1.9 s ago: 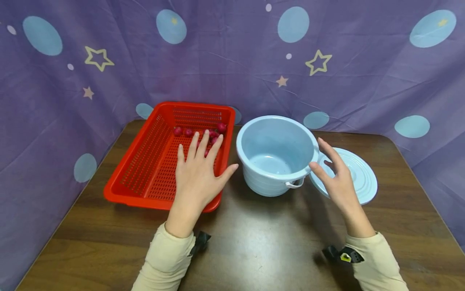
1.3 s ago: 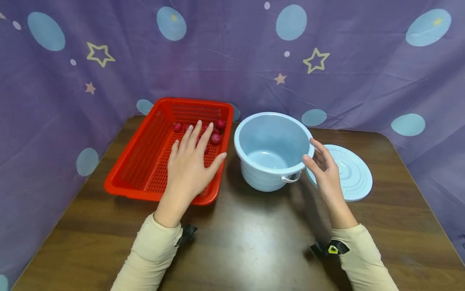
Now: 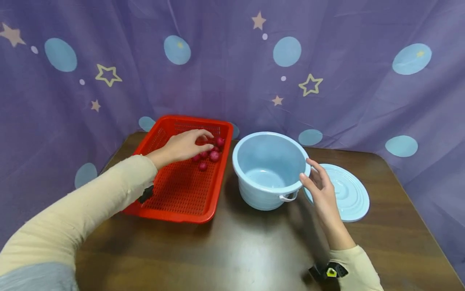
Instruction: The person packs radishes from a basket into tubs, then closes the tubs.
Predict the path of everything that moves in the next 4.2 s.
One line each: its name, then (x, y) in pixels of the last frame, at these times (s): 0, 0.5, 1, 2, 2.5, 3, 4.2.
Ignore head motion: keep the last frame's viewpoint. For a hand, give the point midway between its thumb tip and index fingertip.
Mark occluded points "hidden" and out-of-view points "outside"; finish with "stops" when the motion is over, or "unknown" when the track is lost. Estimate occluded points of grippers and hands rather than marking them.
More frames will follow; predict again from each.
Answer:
small red radish: (203, 166) (203, 166) (205, 165) (206, 149) (230, 140) (247, 152) hidden
left hand: (207, 142) (205, 160) (202, 168) (202, 152) (227, 144) (243, 156) (220, 139)

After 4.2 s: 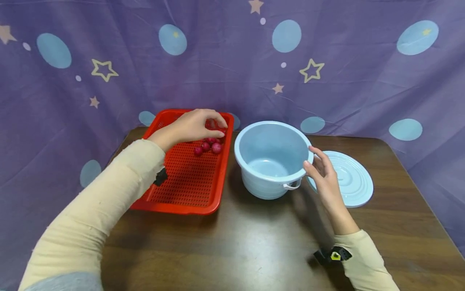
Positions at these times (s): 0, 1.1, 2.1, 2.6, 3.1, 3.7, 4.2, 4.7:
small red radish: (198, 150) (198, 150) (199, 151) (199, 144) (203, 134) (220, 128) (241, 134) (256, 143)
left hand: (220, 132) (197, 144) (196, 150) (194, 144) (200, 135) (216, 130) (238, 137) (252, 146)

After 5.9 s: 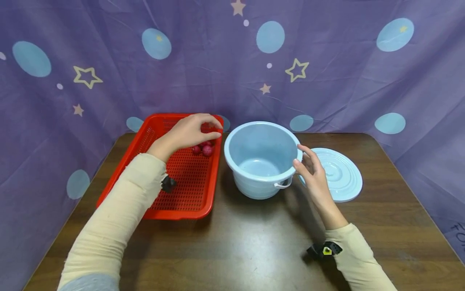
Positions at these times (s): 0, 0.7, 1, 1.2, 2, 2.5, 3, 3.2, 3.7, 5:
small red radish: (202, 143) (202, 143) (202, 143) (202, 142) (198, 137) (205, 133) (214, 131) (219, 133) (228, 136) (252, 160)
left hand: (216, 133) (200, 134) (197, 138) (199, 142) (196, 139) (201, 134) (211, 133) (216, 134) (225, 138) (232, 139)

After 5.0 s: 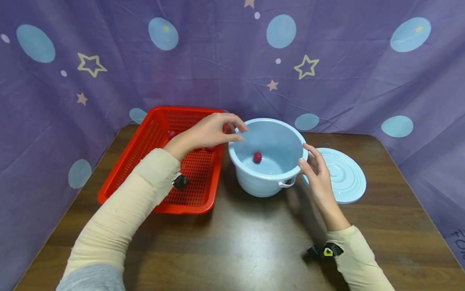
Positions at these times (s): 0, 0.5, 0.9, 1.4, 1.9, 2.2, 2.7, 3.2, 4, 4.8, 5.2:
small red radish: (171, 134) hidden hidden hidden hidden hidden (174, 136) (176, 134) (192, 126) (224, 125) (242, 127)
left hand: (238, 136) (217, 121) (200, 122) (182, 124) (174, 129) (173, 133) (171, 136) (174, 134) (191, 127) (224, 128) (242, 131)

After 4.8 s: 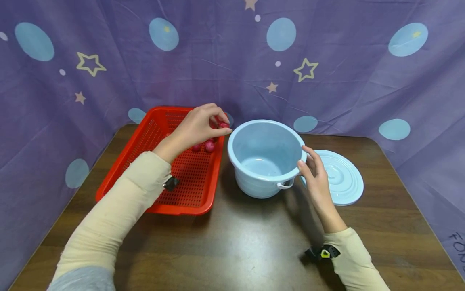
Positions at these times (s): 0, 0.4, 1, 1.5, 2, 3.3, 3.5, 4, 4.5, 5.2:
small red radish: (224, 126) (242, 128) (251, 141) (249, 148) (265, 174) hidden hidden hidden hidden hidden
left hand: (223, 129) (242, 132) (251, 145) (249, 154) (241, 142) (186, 130) (180, 130) (178, 135) (179, 137) (182, 133)

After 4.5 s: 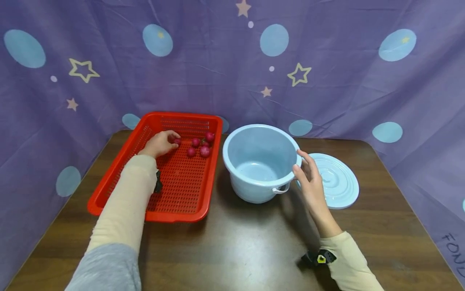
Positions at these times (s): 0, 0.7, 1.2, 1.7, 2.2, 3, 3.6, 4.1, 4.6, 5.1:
small red radish: (177, 141) (180, 137) (187, 129) (193, 128) (209, 122) (240, 138) (240, 141) (246, 174) stops
left hand: (174, 142) (177, 138) (183, 131) (189, 129) (205, 123) (237, 140) (237, 144) (231, 138) (214, 135) (195, 133)

